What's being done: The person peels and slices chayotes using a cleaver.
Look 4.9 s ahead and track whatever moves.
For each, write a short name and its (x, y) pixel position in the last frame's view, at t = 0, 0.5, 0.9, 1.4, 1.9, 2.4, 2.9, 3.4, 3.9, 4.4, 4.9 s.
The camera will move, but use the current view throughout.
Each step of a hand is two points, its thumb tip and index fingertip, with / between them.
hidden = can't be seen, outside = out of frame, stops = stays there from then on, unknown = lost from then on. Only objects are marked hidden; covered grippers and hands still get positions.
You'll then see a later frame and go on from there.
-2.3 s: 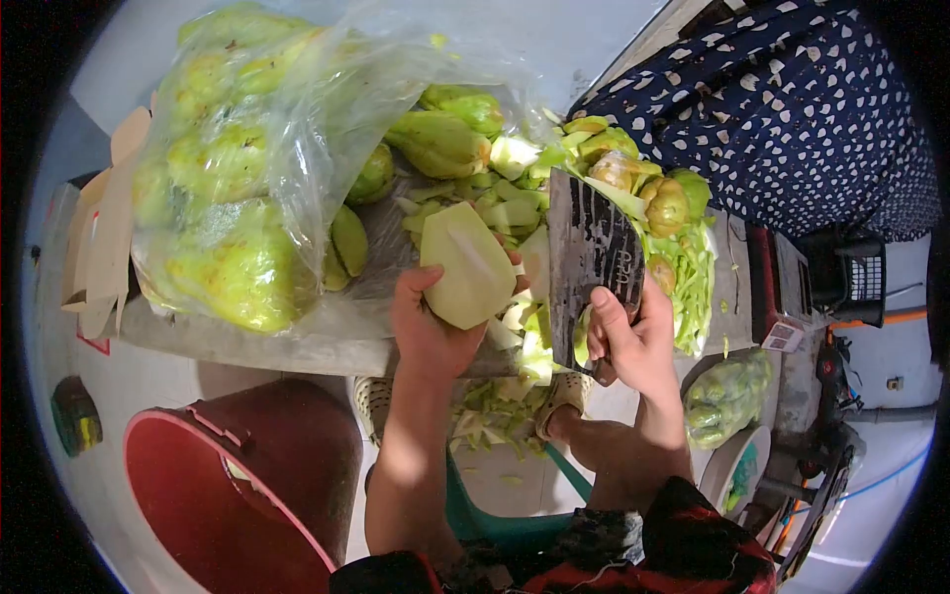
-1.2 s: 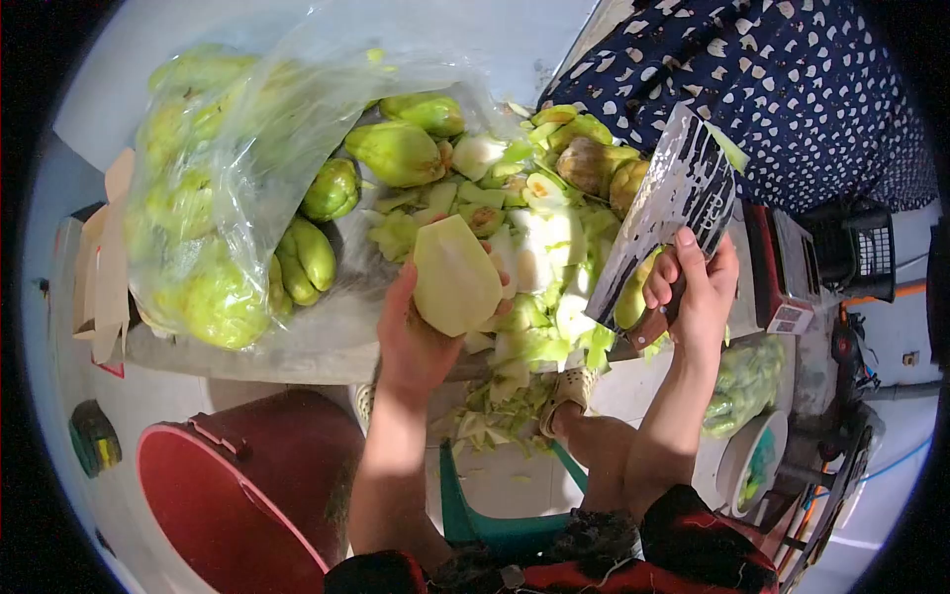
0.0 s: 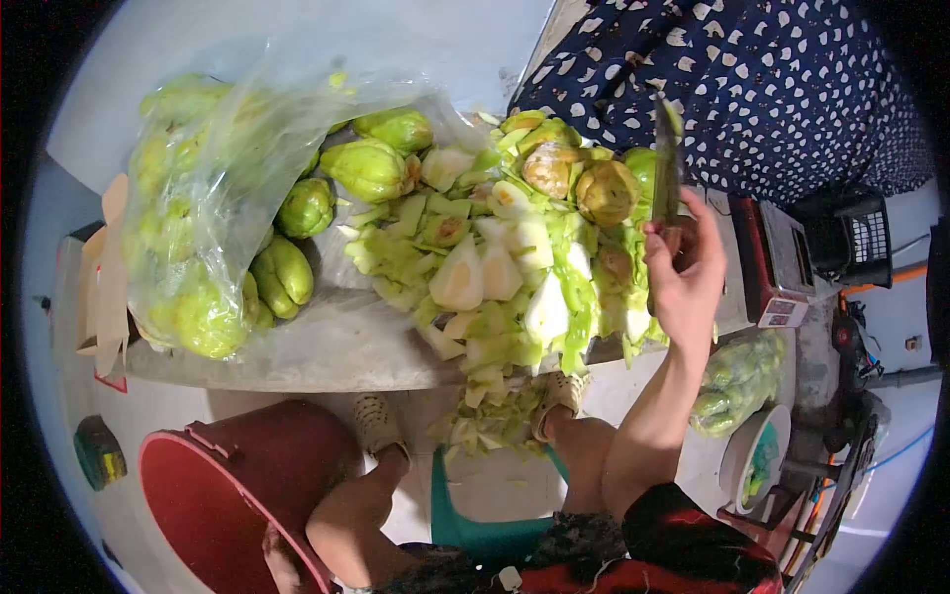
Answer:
cleaver with dark striped blade: (667, 171) (639, 165) (614, 187) (613, 173) (638, 166) (630, 180) (444, 372) (432, 388) (506, 298) (545, 244) (487, 334)
large whole green chayote: (367, 169) (367, 169) (367, 169) (371, 165) (388, 172) (426, 191) (414, 300) (424, 312) (430, 316) (379, 330) (419, 286)
left hand: (261, 523)/(267, 509) (452, 349)/(471, 283) (525, 191)/(585, 146) (370, 181)/(372, 134) (384, 206)/(396, 141) (434, 187)/(441, 175) (431, 335)/(401, 274) (438, 346)/(399, 279) (441, 384)/(407, 290) (331, 364)/(382, 278) (447, 329)/(397, 255)
right hand: (655, 238)/(674, 193) (645, 251)/(640, 192) (630, 253)/(637, 205) (627, 253)/(639, 204) (641, 242)/(658, 199) (635, 240)/(654, 201) (489, 393)/(475, 356) (477, 397)/(465, 378) (524, 334)/(531, 319) (573, 306)/(582, 288) (518, 364)/(518, 334)

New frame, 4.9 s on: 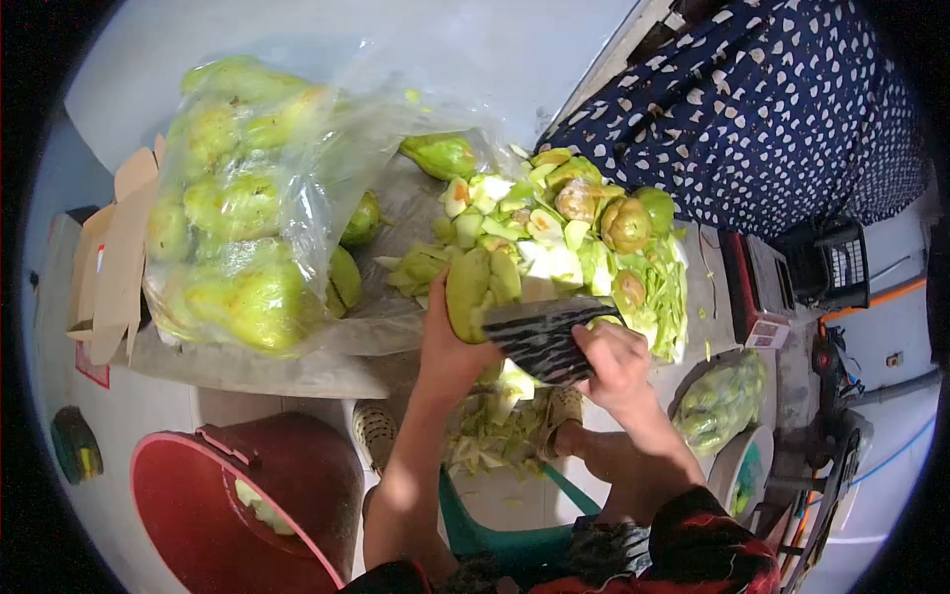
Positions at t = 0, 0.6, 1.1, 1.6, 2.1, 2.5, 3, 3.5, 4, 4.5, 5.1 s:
cleaver with dark striped blade: (549, 336) (531, 342) (600, 257) (584, 276) (557, 330) (557, 342) (568, 313) (583, 286) (510, 379) (530, 335) (528, 328)
large whole green chayote: (482, 294) (502, 301) (504, 308) (496, 314) (517, 324) (525, 320) (514, 322) (497, 314) (481, 306) (470, 306) (475, 313)
left hand: (518, 330)/(469, 264) (526, 344)/(478, 272) (528, 368)/(485, 273) (453, 300)/(456, 250) (520, 369)/(506, 281) (524, 363)/(512, 284) (521, 362)/(497, 277) (470, 320)/(482, 273) (433, 285)/(482, 276) (427, 288)/(466, 273) (430, 291)/(462, 276)
right hand: (573, 362)/(580, 334) (567, 363)/(563, 339) (619, 299)/(627, 290) (605, 317)/(615, 302) (586, 355)/(590, 327) (581, 369)/(591, 337) (594, 343)/(602, 320) (598, 322)/(611, 315) (542, 363)/(559, 382) (562, 358)/(562, 331) (562, 362)/(567, 337)

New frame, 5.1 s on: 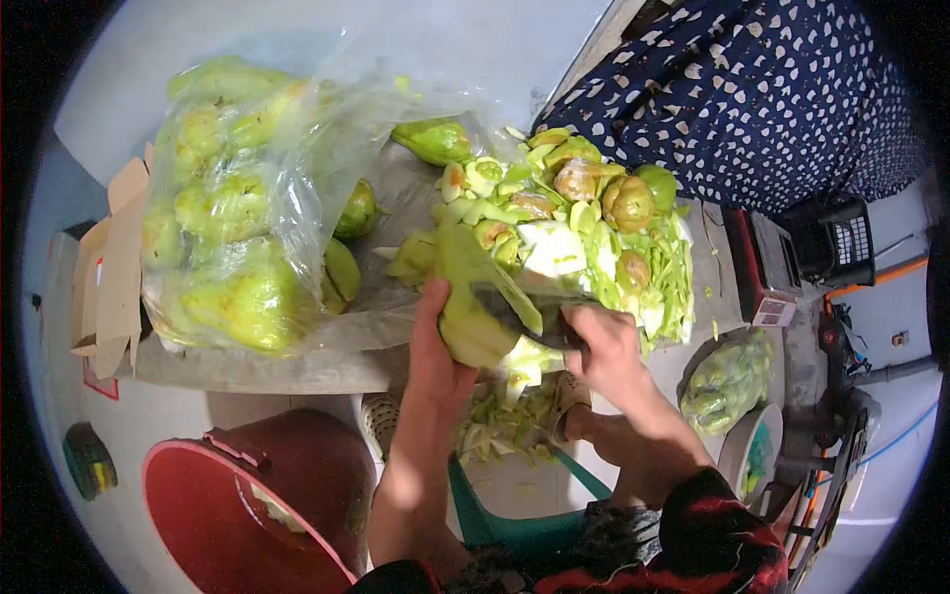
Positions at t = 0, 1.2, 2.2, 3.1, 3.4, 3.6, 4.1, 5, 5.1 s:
cleaver with dark striped blade: (531, 313) (520, 366) (529, 326) (536, 328) (555, 290) (535, 345) (548, 284) (536, 315) (542, 309)
large whole green chayote: (475, 301) (475, 294) (489, 310) (469, 300) (472, 305) (476, 301) (499, 319) (481, 308) (476, 307)
left hand: (428, 280)/(462, 263) (431, 287)/(476, 263) (447, 304)/(491, 274) (434, 291)/(472, 266) (416, 293)/(460, 267) (428, 291)/(465, 268) (461, 316)/(494, 276) (428, 301)/(477, 273) (413, 297)/(465, 264)
right hand: (568, 348)/(572, 321) (558, 358)/(567, 353) (568, 347)/(575, 325) (562, 345)/(570, 322) (578, 325)/(585, 300) (567, 359)/(576, 337) (579, 322)/(590, 306) (560, 350)/(570, 318) (562, 344)/(575, 309)

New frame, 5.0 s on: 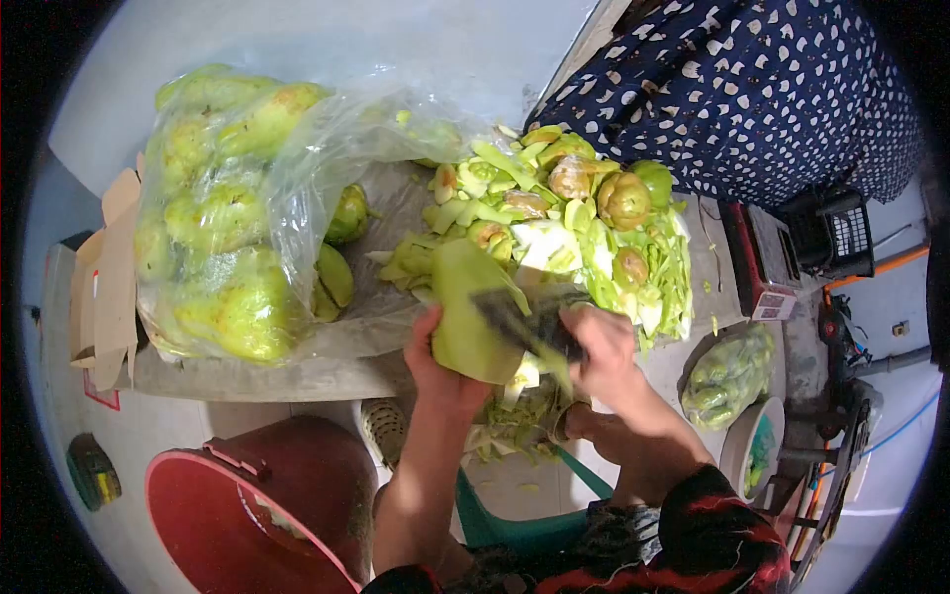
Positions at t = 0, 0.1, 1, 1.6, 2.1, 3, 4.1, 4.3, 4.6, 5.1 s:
cleaver with dark striped blade: (531, 318) (538, 312) (545, 285) (529, 329) (533, 294) (520, 361) (543, 276) (545, 285) (527, 366) (524, 317)
large whole green chayote: (475, 312) (470, 311) (474, 308) (476, 302) (483, 311) (470, 298) (497, 320) (493, 313) (470, 302) (454, 306)
left hand: (421, 306)/(471, 276) (406, 303)/(458, 267) (409, 299)/(461, 268) (437, 298)/(473, 272) (430, 309)/(476, 275) (420, 293)/(470, 270) (449, 312)/(496, 285) (430, 301)/(481, 278) (409, 289)/(476, 265) (402, 297)/(456, 268)
right hand: (556, 353)/(566, 320) (558, 346)/(571, 310) (573, 322)/(585, 307) (560, 347)/(571, 338) (572, 328)/(574, 308) (557, 362)/(566, 354) (573, 312)/(582, 300) (575, 326)/(582, 311) (553, 353)/(569, 358) (553, 353)/(556, 318)

